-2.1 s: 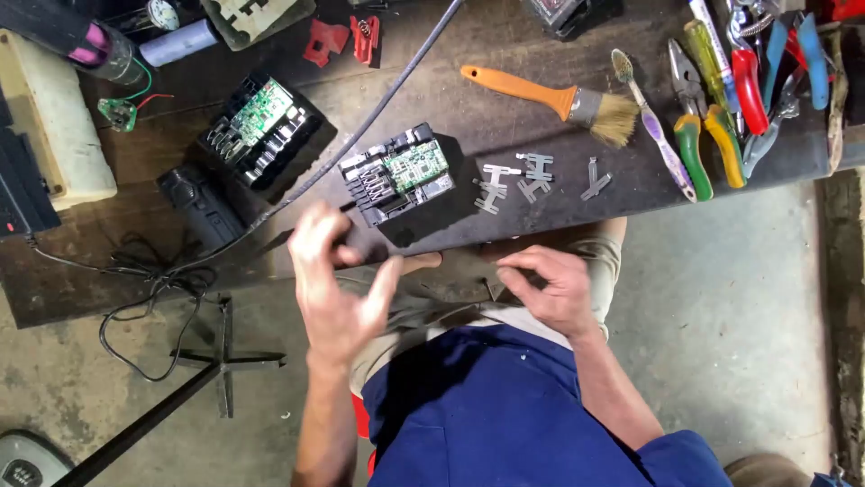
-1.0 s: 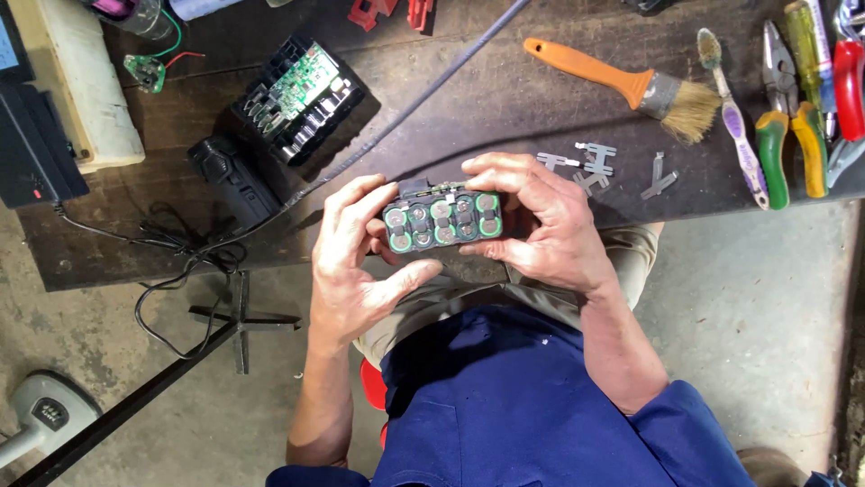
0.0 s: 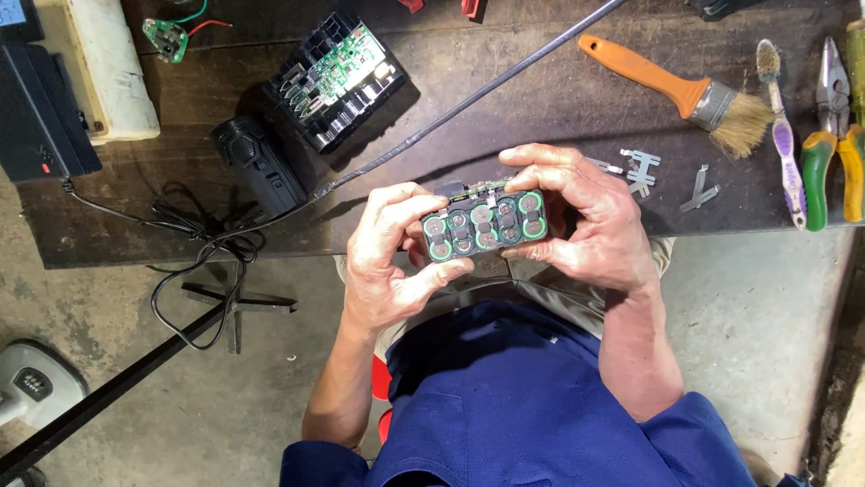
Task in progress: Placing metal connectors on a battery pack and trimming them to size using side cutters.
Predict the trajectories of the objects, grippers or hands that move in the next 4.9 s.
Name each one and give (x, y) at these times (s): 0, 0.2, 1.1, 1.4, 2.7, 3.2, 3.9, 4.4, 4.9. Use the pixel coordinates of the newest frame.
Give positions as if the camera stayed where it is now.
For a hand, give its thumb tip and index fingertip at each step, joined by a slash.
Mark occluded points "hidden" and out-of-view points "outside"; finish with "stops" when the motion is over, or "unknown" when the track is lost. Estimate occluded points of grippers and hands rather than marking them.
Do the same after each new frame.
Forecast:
left hand: (471, 262)/(441, 198) (468, 253)/(430, 196) (465, 252)/(448, 223) (464, 249)/(452, 226) (467, 252)/(442, 226) (466, 254)/(433, 224) (467, 243)/(454, 219) (486, 240)/(481, 212) (467, 248)/(505, 238)
right hand: (496, 254)/(507, 187) (505, 245)/(514, 183) (472, 253)/(482, 221) (469, 252)/(476, 218) (474, 259)/(470, 223) (472, 261)/(467, 219) (650, 205)/(662, 193) (600, 204)/(600, 196) (551, 226)/(544, 215)

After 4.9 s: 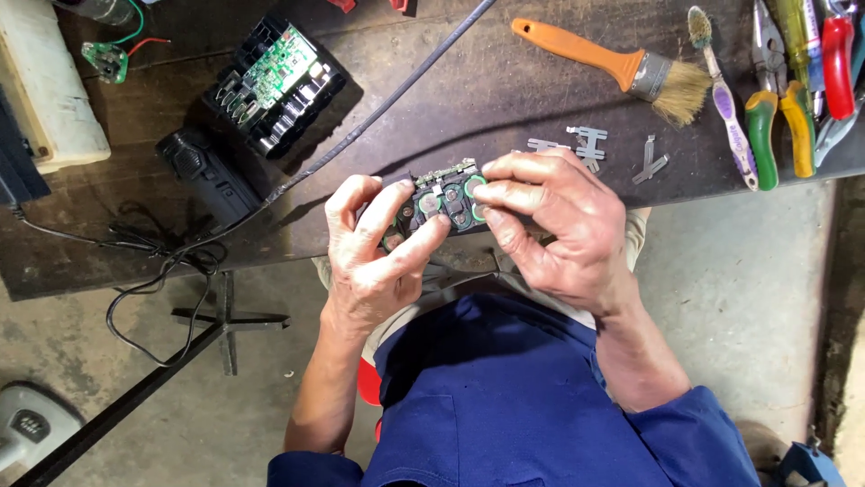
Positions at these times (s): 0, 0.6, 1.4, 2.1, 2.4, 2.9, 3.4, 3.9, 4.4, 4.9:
battery pack with green cells and circuit board: (435, 203) (436, 202) (428, 208) (423, 205) (426, 206) (427, 205) (437, 203) (434, 206) (435, 184) (431, 164)
H-shaped metal connector: (586, 168) (586, 168) (586, 168) (586, 168) (586, 168) (586, 168) (586, 168) (586, 168) (586, 168) (530, 165)
left hand: (412, 237)/(450, 223) (414, 225)/(452, 222) (405, 233)/(452, 224) (403, 233)/(452, 216) (411, 241)/(451, 215) (400, 239)/(431, 216) (419, 233)/(418, 213) (435, 242)/(371, 183) (412, 223)/(392, 189) (411, 207)/(399, 194)
right hand: (485, 205)/(475, 194) (455, 212)/(457, 189) (484, 189)/(505, 202) (450, 187)/(481, 199) (465, 203)/(453, 193) (450, 205)/(478, 200) (459, 235)/(457, 207) (474, 235)/(520, 182) (602, 177)/(609, 174) (527, 170)/(531, 168)

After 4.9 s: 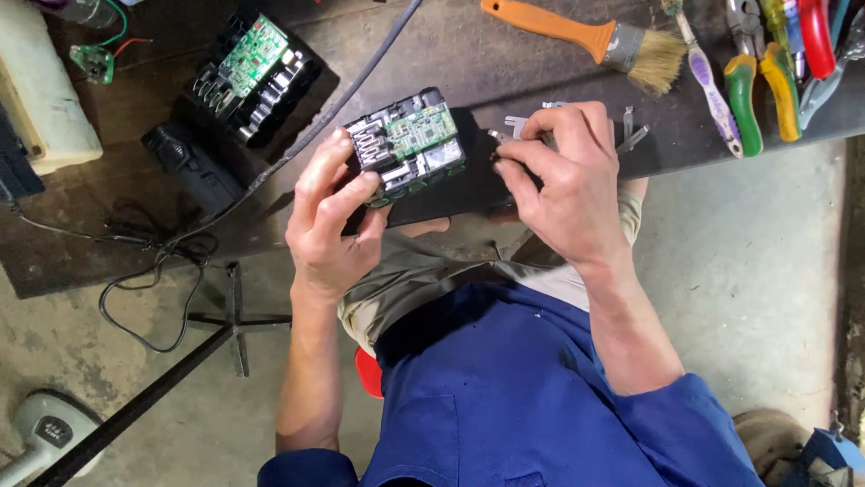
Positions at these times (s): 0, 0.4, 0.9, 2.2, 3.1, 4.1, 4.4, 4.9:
H-shaped metal connector: (506, 145) (515, 149) (548, 147) (446, 246) (431, 244) (434, 240) (432, 235) (430, 230)
left hand: (387, 190)/(373, 176) (395, 186)/(355, 139) (392, 174)/(349, 118) (452, 255)/(451, 247) (414, 240)/(420, 229) (412, 238)/(419, 232) (411, 232)/(416, 225) (409, 230)/(416, 224)
right hand: (501, 149)/(504, 146) (514, 155)/(510, 140) (515, 144)/(525, 100) (452, 248)/(445, 213) (436, 239)/(434, 232) (445, 233)/(440, 222) (447, 228)/(441, 220) (439, 244)/(438, 211)

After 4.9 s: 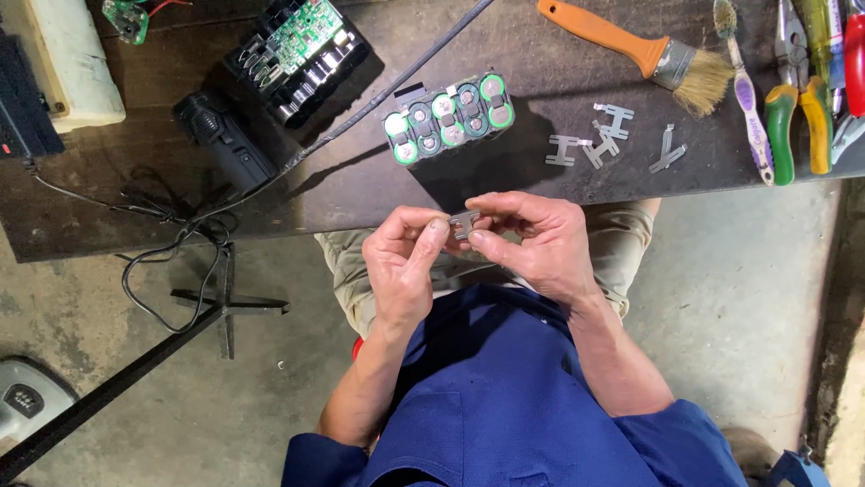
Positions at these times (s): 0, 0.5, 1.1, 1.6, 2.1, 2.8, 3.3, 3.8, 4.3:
battery pack with green cells and circuit board: (449, 119) (449, 119) (449, 119) (449, 119) (454, 137) (459, 147) stops
H-shaped metal connector: (464, 225) (462, 222) (390, 187) (396, 136) (419, 161) stops
left hand: (444, 223)/(450, 218) (444, 224)/(446, 213) (360, 185)/(366, 187) (362, 138)/(367, 149) (387, 166)/(390, 169) (395, 166)/(393, 177) stops
right hand: (470, 240)/(472, 206) (473, 232)/(480, 196) (491, 216)/(496, 182) (464, 162)/(503, 46) (459, 156)/(482, 94) (462, 158)/(487, 109) stops

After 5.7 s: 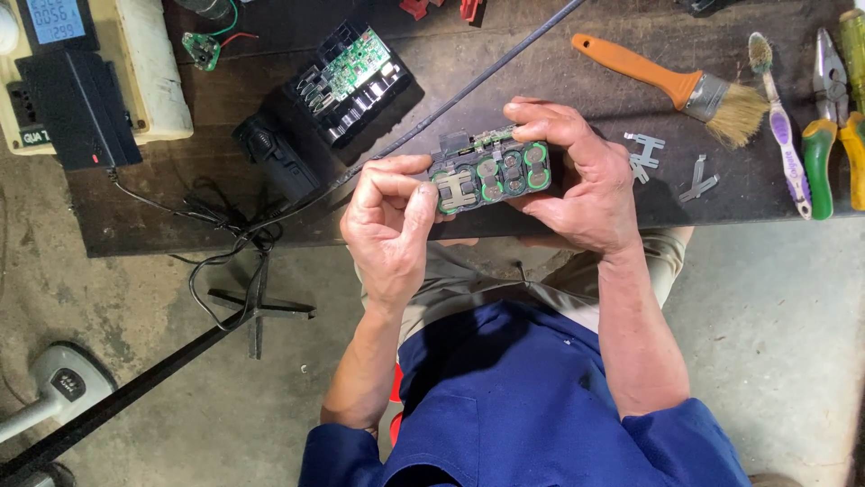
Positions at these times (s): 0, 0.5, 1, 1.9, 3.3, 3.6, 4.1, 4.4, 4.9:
H-shaped metal connector: (456, 189) (456, 189) (452, 175) (461, 202) (473, 223) (475, 224) (469, 216) (465, 212) (459, 204)
left hand: (427, 186)/(427, 197) (428, 185)/(428, 196) (426, 172)/(426, 183) (440, 200)/(437, 209) (453, 227)/(445, 230) (453, 226)/(446, 229) (454, 232)/(448, 233) (452, 234)/(446, 235) (434, 202)/(430, 208)
right hand: (495, 181)/(518, 136) (499, 182)/(517, 134) (498, 184)/(515, 119) (497, 193)/(517, 150) (507, 181)/(521, 168) (507, 181)/(521, 168) (505, 178)/(517, 173) (501, 176)/(513, 178) (497, 177)/(509, 143)

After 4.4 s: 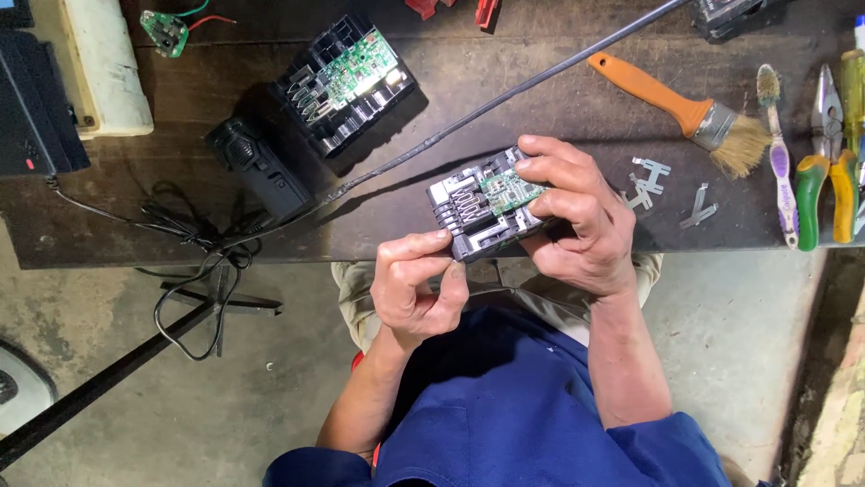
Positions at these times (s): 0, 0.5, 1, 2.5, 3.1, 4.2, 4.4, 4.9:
battery pack with green cells and circuit board: (493, 203) (496, 192) (495, 175) (506, 190) stops
H-shaped metal connector: (474, 240) (468, 232) (455, 197) (497, 325) (494, 329) (491, 323) (489, 327) (491, 305)
left hand: (455, 259)/(449, 260) (441, 229)/(436, 234) (424, 190)/(425, 201) (486, 317)/(490, 316) (487, 323)/(484, 332) (482, 312)/(482, 325) (479, 316)/(476, 331) (488, 307)/(488, 306)
right hand: (510, 200)/(528, 207) (507, 202)/(527, 170) (499, 199)/(531, 123) (502, 318)/(496, 313) (501, 327)/(497, 325) (497, 327)/(497, 323) (493, 324)/(490, 322) (495, 314)/(493, 306)

